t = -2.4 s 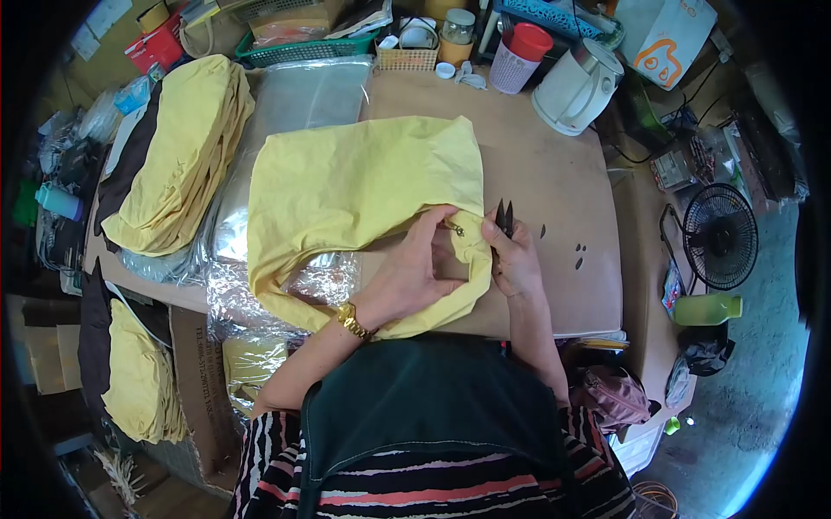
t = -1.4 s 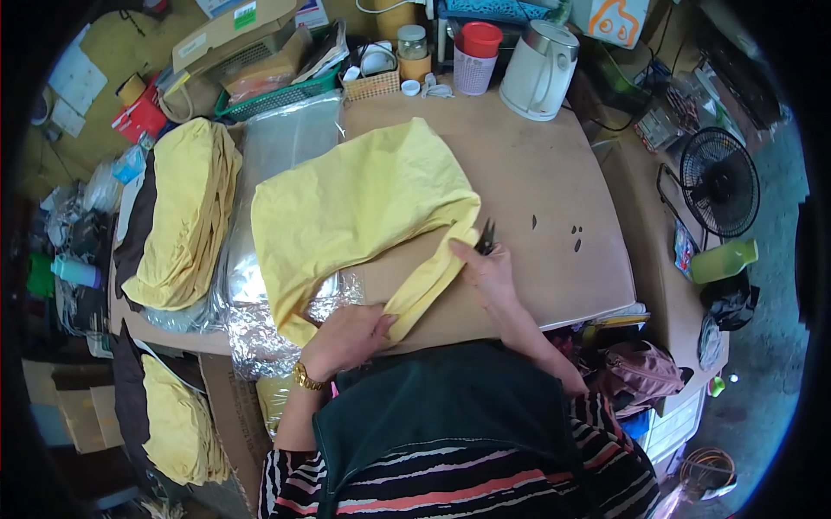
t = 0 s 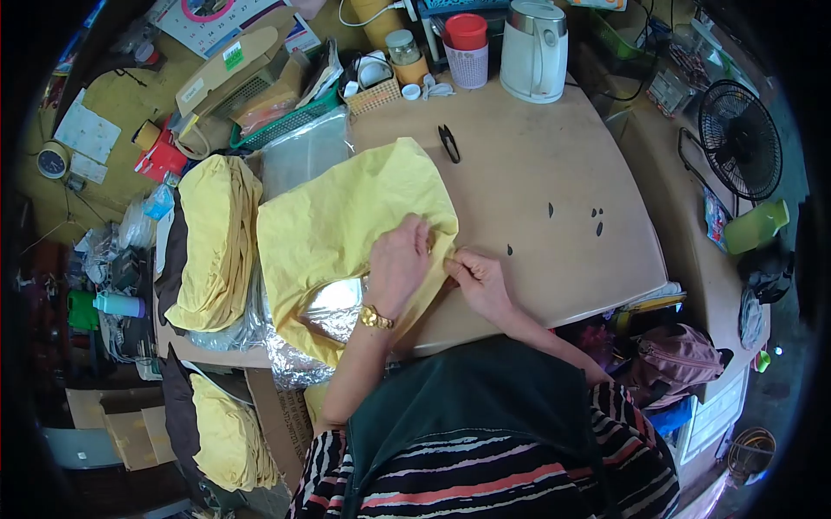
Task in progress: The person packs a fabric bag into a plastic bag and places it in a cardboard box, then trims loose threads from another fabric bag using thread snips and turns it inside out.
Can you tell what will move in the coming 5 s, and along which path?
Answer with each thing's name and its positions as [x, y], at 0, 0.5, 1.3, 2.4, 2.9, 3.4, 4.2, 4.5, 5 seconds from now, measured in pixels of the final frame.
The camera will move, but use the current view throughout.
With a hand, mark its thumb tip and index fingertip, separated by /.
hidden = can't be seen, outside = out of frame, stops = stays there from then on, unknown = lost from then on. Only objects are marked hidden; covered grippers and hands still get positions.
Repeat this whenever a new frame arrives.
yellow fabric bag: [353, 223] [352, 215] [370, 209] [379, 201] [373, 203] [348, 209] [339, 210] [356, 197] [356, 198]
left hand: [428, 223]/[415, 233] [433, 229]/[423, 243] [446, 267]/[415, 266] [418, 284]/[405, 289] [402, 298]/[390, 308] [424, 215]/[411, 218] [418, 224]/[400, 201] [400, 280]/[386, 278] [408, 299]/[390, 303]
right hand: [447, 263]/[448, 269] [456, 247]/[454, 263] [463, 233]/[461, 248] [452, 232]/[450, 226] [469, 189]/[468, 191] [442, 225]/[439, 240] [436, 229]/[427, 244] [449, 194]/[442, 203] [430, 212]/[429, 207]

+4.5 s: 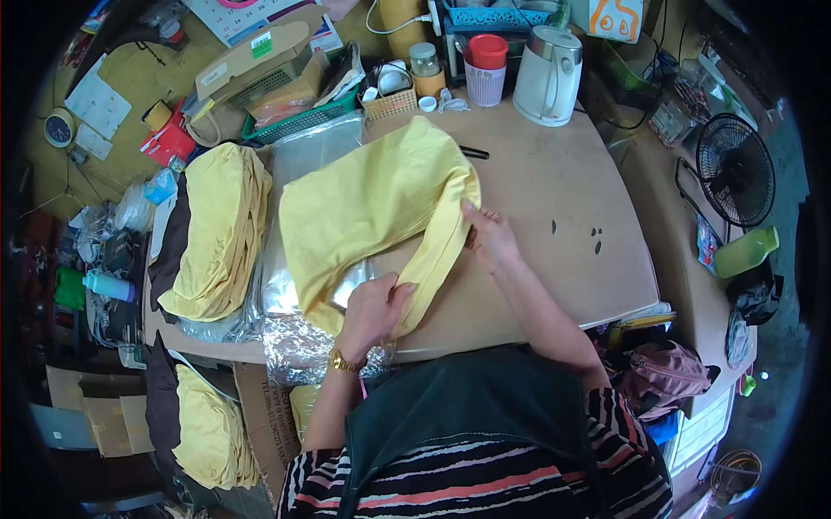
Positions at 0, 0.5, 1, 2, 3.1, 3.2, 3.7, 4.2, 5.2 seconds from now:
yellow fabric bag: [374, 197] [374, 198] [376, 193] [359, 206] [354, 204] [354, 206] [364, 208] [368, 210] [381, 201]
left hand: [412, 281]/[397, 279] [419, 300]/[399, 303] [396, 304]/[376, 289] [421, 310]/[416, 291] [344, 283]/[350, 268] [345, 286]/[354, 269] [328, 279]/[341, 261] [340, 283]/[359, 268] [358, 283]/[379, 271]
right hand: [463, 203]/[454, 211] [443, 219]/[442, 214] [467, 226]/[463, 223] [417, 227]/[421, 221] [414, 240]/[421, 235] [397, 253]/[405, 247] [430, 266]/[438, 265] [374, 274]/[393, 272] [376, 284]/[394, 273]

